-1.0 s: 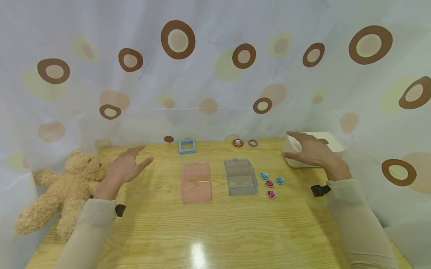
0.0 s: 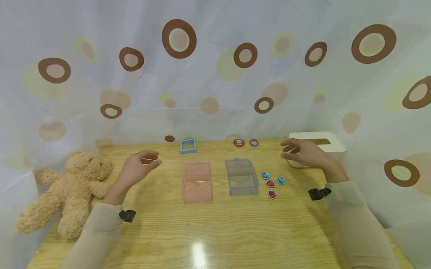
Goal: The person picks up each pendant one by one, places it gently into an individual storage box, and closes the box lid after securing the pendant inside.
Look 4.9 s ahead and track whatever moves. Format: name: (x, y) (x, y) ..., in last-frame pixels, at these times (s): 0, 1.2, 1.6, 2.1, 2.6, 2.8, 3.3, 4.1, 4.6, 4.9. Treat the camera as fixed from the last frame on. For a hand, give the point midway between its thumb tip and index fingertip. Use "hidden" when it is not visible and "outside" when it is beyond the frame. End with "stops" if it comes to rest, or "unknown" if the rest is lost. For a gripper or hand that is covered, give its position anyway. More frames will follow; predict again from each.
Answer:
left hand: (168, 156) (193, 162) (202, 167) (216, 172) (228, 175) (231, 176) (235, 177) stops
right hand: (283, 150) (277, 159) (277, 162) (274, 164) (272, 167) (270, 168) (267, 171) (266, 174) (267, 171) (266, 168)

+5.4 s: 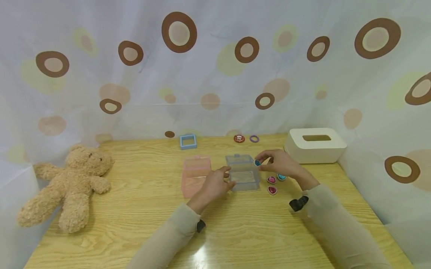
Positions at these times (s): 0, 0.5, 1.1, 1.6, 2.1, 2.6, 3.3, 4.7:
blue heart pendant: (257, 163) (249, 168) (246, 172) (244, 174) (245, 178) stops
right hand: (259, 163) (252, 168) (249, 172) (248, 173) (248, 171) (256, 162) (272, 163) (283, 175)

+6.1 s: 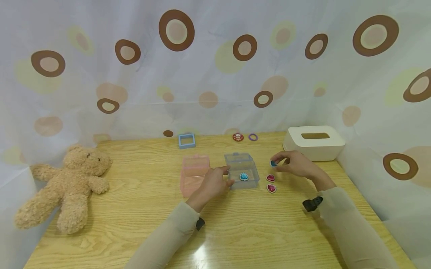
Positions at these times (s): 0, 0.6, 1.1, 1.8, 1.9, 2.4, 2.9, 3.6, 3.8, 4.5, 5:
blue heart pendant: (273, 164) (261, 163) (249, 166) (245, 171) (245, 171) (243, 176) (234, 178) stops
left hand: (237, 172) (237, 172) (237, 172) (237, 171) (237, 172) (237, 172) (236, 172) (234, 171) (231, 170) (213, 169) (203, 169)
right hand: (275, 164) (262, 164) (252, 166) (248, 170) (248, 170) (248, 170) (249, 169) (254, 163) (257, 162) (263, 162) (267, 165)

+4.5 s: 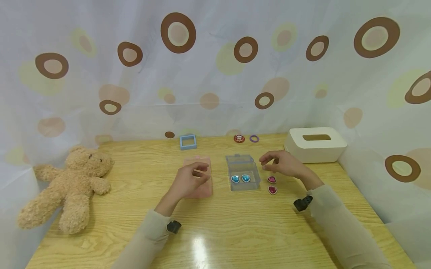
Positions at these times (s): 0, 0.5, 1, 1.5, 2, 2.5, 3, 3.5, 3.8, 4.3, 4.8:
pink heart pendant: (271, 179) (271, 179) (271, 179) (271, 179) (271, 179) (271, 179) (271, 178) (272, 174) (272, 170) (266, 165) (254, 164)
left hand: (214, 170) (204, 170) (194, 170) (191, 174) (192, 177) stops
right hand: (264, 163) (268, 166) (271, 170) (272, 173) (273, 175) (274, 178) (274, 178) (275, 174) (274, 170) (268, 166) (257, 165)

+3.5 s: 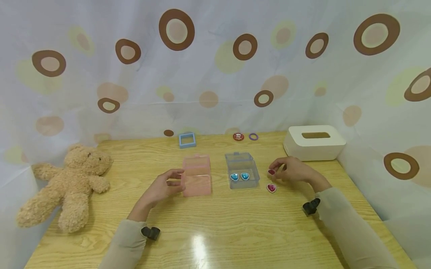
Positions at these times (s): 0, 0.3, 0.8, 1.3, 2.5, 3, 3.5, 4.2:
pink heart pendant: (271, 172) (271, 168) (265, 163) (253, 162) (221, 168) (208, 173) (201, 178) (198, 182)
right hand: (274, 172) (273, 168) (267, 164) (256, 163) (226, 169) (213, 174) (207, 179) (204, 181)

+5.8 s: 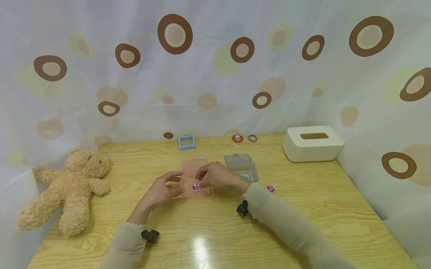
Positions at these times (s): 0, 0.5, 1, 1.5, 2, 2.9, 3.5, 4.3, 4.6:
right hand: (204, 181) (208, 177) (217, 173) (228, 171) (241, 169) (266, 174) (271, 185) stops

